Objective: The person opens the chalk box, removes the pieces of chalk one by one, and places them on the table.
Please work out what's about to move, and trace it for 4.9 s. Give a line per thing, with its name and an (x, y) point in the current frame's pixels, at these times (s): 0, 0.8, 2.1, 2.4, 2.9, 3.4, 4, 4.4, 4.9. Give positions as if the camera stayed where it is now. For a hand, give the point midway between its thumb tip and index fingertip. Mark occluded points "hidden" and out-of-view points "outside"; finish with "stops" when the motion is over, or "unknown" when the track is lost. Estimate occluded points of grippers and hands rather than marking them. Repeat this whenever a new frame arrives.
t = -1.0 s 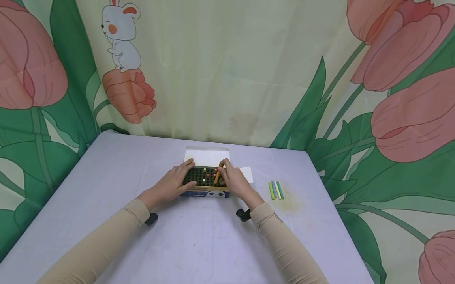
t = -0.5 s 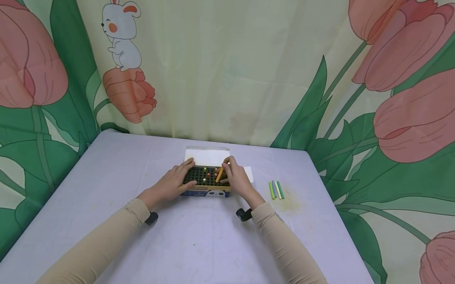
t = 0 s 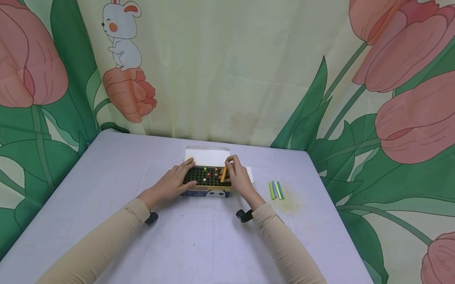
orange chalk stick: (224, 174) (238, 172) (265, 190) (266, 192) hidden hidden (272, 196) (269, 192) (269, 192)
right hand: (227, 163) (242, 160) (266, 177) (269, 181) (269, 183) (270, 183) (270, 183) (267, 176) (251, 162)

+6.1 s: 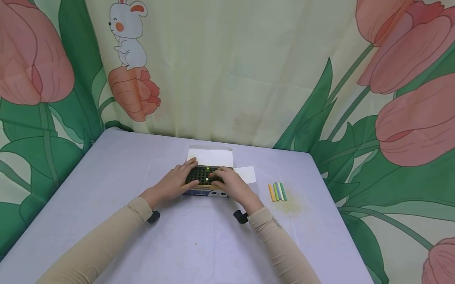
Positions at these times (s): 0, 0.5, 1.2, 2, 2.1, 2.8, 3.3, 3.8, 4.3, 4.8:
pale yellow chalk stick: (207, 180) (207, 180) (207, 179) (206, 179) (206, 179) (206, 178) (207, 177) (207, 176) (211, 174) (227, 171)
right hand: (212, 182) (208, 181) (207, 181) (206, 179) (206, 179) (207, 175) (208, 173) (212, 169) (217, 166) (231, 158)

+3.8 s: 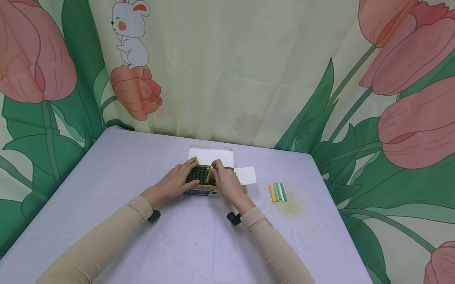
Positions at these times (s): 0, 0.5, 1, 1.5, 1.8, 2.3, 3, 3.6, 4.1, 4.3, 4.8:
pale yellow chalk stick: (208, 175) (212, 173) (227, 171) (253, 168) (262, 168) (265, 177) (265, 183) (267, 187) (270, 191) stops
right hand: (213, 169) (218, 166) (232, 158) (256, 154) (265, 158) (264, 176) (267, 184) (264, 172) (219, 177) stops

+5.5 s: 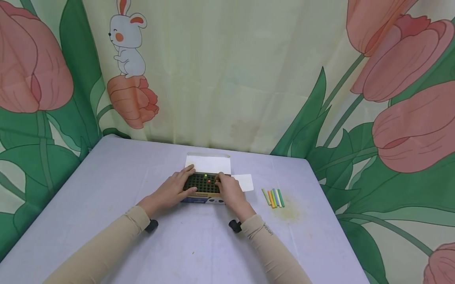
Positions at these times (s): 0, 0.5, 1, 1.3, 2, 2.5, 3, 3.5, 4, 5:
pinkish red chalk stick: (217, 181) (217, 181) (218, 180) (219, 179) (222, 178) (226, 179) (248, 178) (259, 184) (261, 190) (262, 192)
right hand: (217, 183) (217, 181) (221, 174) (223, 172) (226, 170) (229, 169) (249, 173) (260, 182) (263, 189) (264, 192)

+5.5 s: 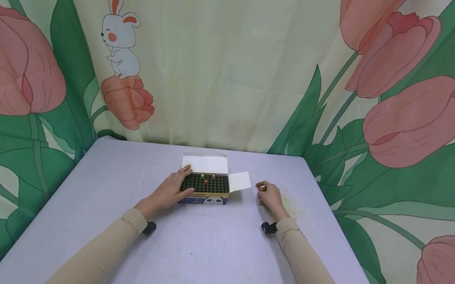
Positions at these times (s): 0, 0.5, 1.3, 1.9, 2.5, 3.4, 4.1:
right hand: (261, 191) (261, 185) (247, 163) (223, 165) (212, 176) (212, 175) (213, 171)

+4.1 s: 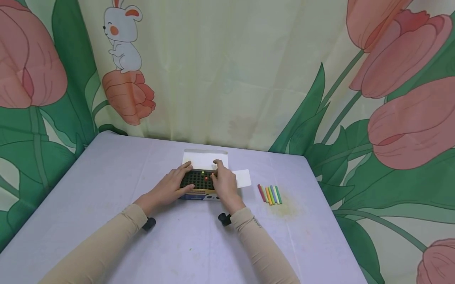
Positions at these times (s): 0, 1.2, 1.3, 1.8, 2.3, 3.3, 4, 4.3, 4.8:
salmon chalk stick: (214, 172) (214, 171) (214, 171) (214, 171) (216, 168) (228, 165) (249, 171) (253, 175) (257, 181)
right hand: (214, 168) (216, 163) (216, 163) (216, 163) (219, 161) (234, 155) (253, 161) (258, 162) (258, 174)

